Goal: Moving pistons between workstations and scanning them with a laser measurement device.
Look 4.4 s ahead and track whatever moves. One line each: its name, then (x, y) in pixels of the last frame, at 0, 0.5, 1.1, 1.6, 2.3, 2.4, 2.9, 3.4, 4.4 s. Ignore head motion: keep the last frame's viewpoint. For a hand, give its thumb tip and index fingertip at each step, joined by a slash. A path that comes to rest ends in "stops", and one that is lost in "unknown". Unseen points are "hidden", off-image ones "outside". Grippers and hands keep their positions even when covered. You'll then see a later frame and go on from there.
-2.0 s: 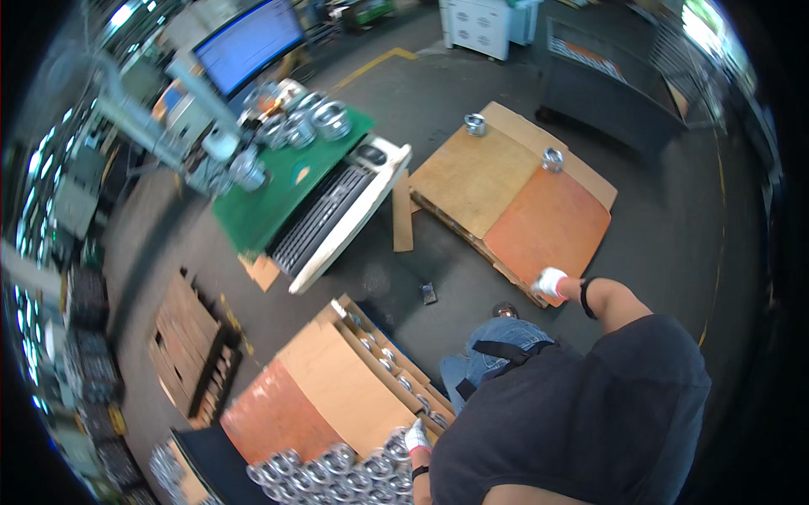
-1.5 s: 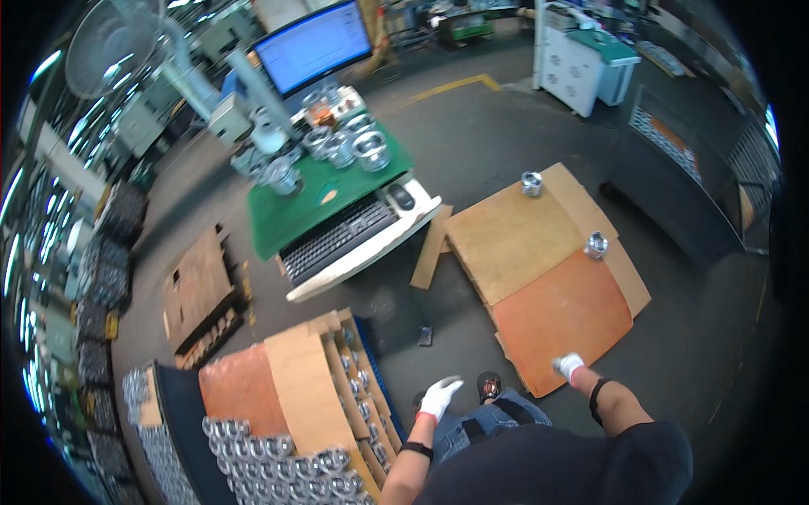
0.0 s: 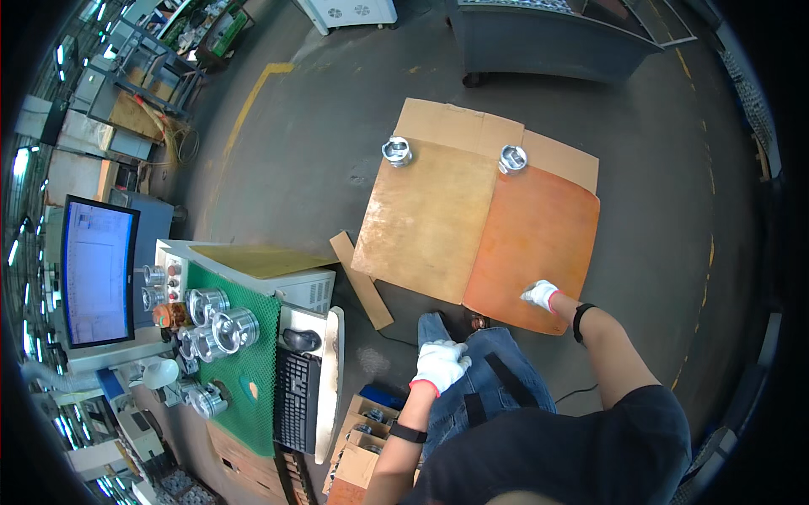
shiny metal piston: (397, 151) (397, 151) (397, 151) (393, 150) (479, 178) (489, 176) (501, 180) (466, 248) (551, 320)
shiny metal piston: (512, 159) (512, 159) (512, 159) (512, 159) (512, 159) (512, 159) (514, 160) (484, 223) (574, 290)
left hand: (467, 356)/(462, 349) (407, 260)/(408, 246) (410, 232)/(400, 203) (410, 233)/(400, 205) (409, 237)/(398, 205) (408, 235)/(396, 203) (407, 235)/(394, 202) (403, 235)/(393, 201) (424, 453)/(422, 449)
right hand: (520, 298)/(524, 296) (453, 233)/(455, 232) (420, 205)/(422, 194) (395, 168)/(392, 156) (473, 190)/(481, 182) (483, 187)/(491, 179) (505, 171)/(516, 156) (481, 242)/(484, 233) (560, 285)/(561, 286)

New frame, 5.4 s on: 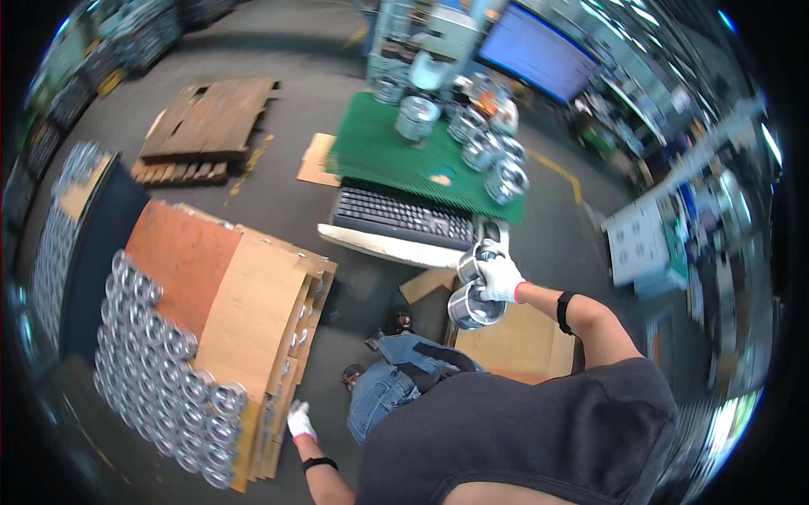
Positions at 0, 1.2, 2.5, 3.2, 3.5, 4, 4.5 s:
shiny metal piston: (475, 306) (474, 229) (426, 235) (426, 150) (425, 132) (413, 114) (425, 116)
shiny metal piston: (479, 263) (513, 183) stops
shiny metal piston: (416, 117) (416, 117) (416, 117) (343, 160) (276, 232) (303, 220) (299, 189)
left hand: (307, 404)/(298, 399) (336, 227)/(323, 225) (389, 138)/(381, 151) (339, 167)/(327, 163) (271, 249)/(252, 238) (300, 238)/(279, 231) (294, 205)/(281, 201)
right hand: (483, 293)/(481, 277) (485, 224)/(476, 205) (443, 226)/(439, 228) (432, 140)/(442, 142) (429, 124)/(434, 125) (411, 119)/(418, 96) (406, 147)/(419, 125)

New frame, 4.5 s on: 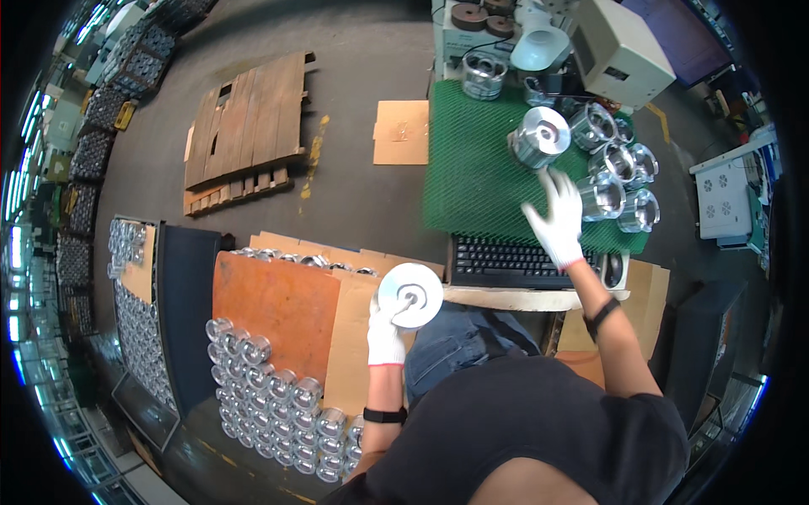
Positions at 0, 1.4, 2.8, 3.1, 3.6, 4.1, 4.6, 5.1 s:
shiny metal piston: (540, 136) (540, 136) (540, 136) (540, 136) (540, 136) (540, 136) (531, 140) (469, 276)
shiny metal piston: (411, 295) (469, 287) (477, 107) stops
shiny metal piston: (600, 196) (600, 196) (594, 201) (577, 235) (399, 294) (548, 249) (596, 292) (540, 149)
left hand: (407, 304)/(385, 285) (441, 310)/(436, 292) (477, 243)/(478, 235) (380, 303)/(381, 295) (386, 281)/(394, 257) (539, 282)/(535, 247) (534, 151)/(506, 140) (466, 287)/(437, 256)
right hand: (531, 204)/(545, 174) (471, 297)/(463, 281) (599, 225)/(602, 212) (566, 244)/(574, 233) (435, 287)/(417, 268) (531, 277)/(521, 250) (611, 287)/(606, 277) (547, 143)/(548, 139)

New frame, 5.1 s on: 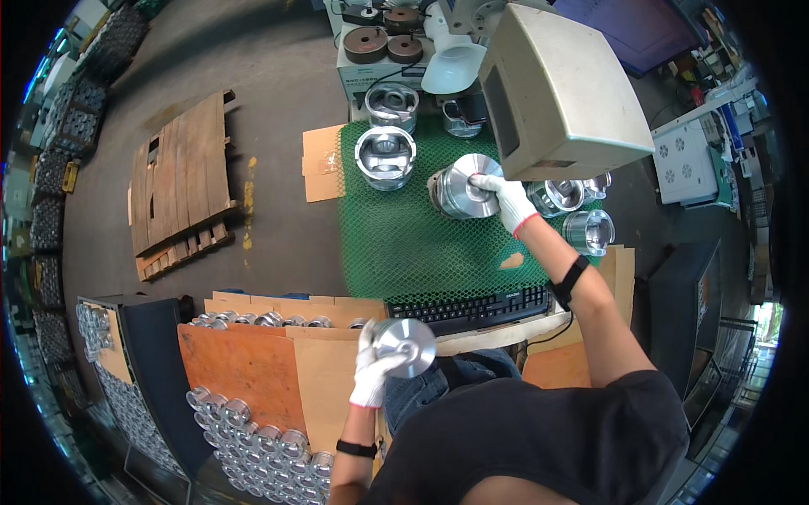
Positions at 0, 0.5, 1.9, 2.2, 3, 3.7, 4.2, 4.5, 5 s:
shiny metal piston: (403, 347) (359, 379) (424, 382) (427, 328) (380, 214) stops
shiny metal piston: (588, 231) (588, 231) (588, 231) (588, 231) (588, 231) (564, 270) (330, 402) (374, 344) (557, 332)
left hand: (403, 357)/(372, 321) (359, 390)/(333, 367) (404, 389)/(412, 365) (361, 383)/(362, 370) (358, 342)/(360, 334) (347, 356)/(352, 346) (312, 379)/(316, 347) (318, 345)/(341, 320) (449, 192)/(422, 182)
right hand: (476, 181)/(478, 174) (461, 185)/(468, 149) (459, 348)/(435, 348) (418, 342)/(420, 321) (383, 269)/(383, 249) (550, 278)/(557, 272) (358, 420)/(335, 386) (429, 319)/(400, 304) (576, 328)/(567, 324)

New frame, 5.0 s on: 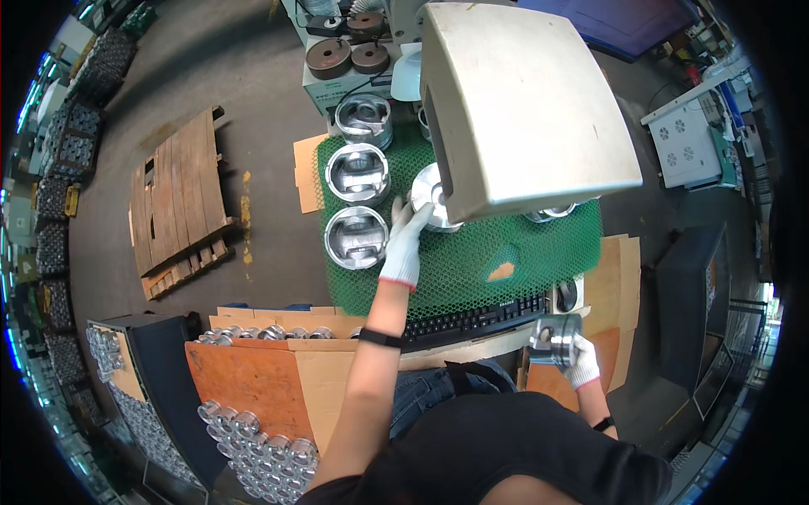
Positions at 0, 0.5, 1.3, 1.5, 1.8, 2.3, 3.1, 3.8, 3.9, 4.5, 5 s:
shiny metal piston: (356, 237) (356, 237) (356, 237) (356, 237) (356, 237) (356, 237) (356, 237) (354, 243) (358, 241) (416, 291) (559, 331)
shiny metal piston: (554, 340) (498, 230) (430, 205) (434, 199) (441, 199) stops
shiny metal piston: (434, 197) (438, 322) (334, 402) (330, 394) (319, 389) (383, 394) (397, 338) (348, 317) (352, 313) (433, 354) (561, 383)
left hand: (428, 206)/(403, 194) (441, 330)/(410, 282) (334, 409)/(314, 391) (332, 391)/(327, 377) (321, 384)/(313, 364) (371, 401)/(369, 386) (380, 350)/(401, 342) (348, 305)/(374, 307) (350, 304)/(374, 306) (303, 383)/(305, 377) (381, 200)/(371, 182)
right hand: (574, 335)/(565, 331) (510, 225)/(507, 208) (419, 221)/(419, 171) (418, 211)/(423, 168) (442, 284)/(453, 245) (446, 356)/(427, 357) (418, 355)/(401, 332) (361, 304)/(350, 268) (362, 292)/(350, 257) (429, 325)/(413, 304) (558, 367)/(547, 341)

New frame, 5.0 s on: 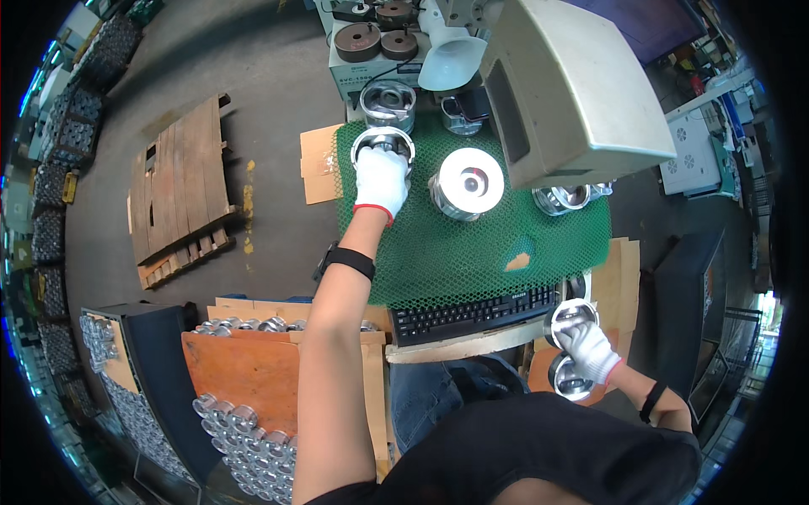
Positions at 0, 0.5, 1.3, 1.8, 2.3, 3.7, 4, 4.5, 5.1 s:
shiny metal piston: (573, 323) (492, 331) (340, 439) (329, 458) (331, 458) (331, 458) (331, 458) hidden hidden
shiny metal piston: (382, 151) (379, 415) (419, 502) (398, 502) (372, 461) (266, 430) (266, 430) hidden hidden
shiny metal piston: (574, 375) (518, 376) (376, 439) (359, 456) (357, 458) (357, 458) (357, 458) hidden hidden
left hand: (404, 186)/(395, 168) (379, 403)/(386, 411) (428, 489)/(440, 489) (416, 491)/(421, 490) (376, 463)/(367, 458) (532, 474)/(536, 466) (543, 472)/(546, 462) (514, 493)/(515, 483) (524, 449)/(516, 442)
right hand: (570, 359)/(560, 333) (519, 369)/(491, 352) (364, 445)/(347, 447) (354, 463)/(336, 465) (334, 468)/(346, 468) (346, 418)/(335, 412) (444, 373)/(441, 359) (422, 467)/(411, 458) outside

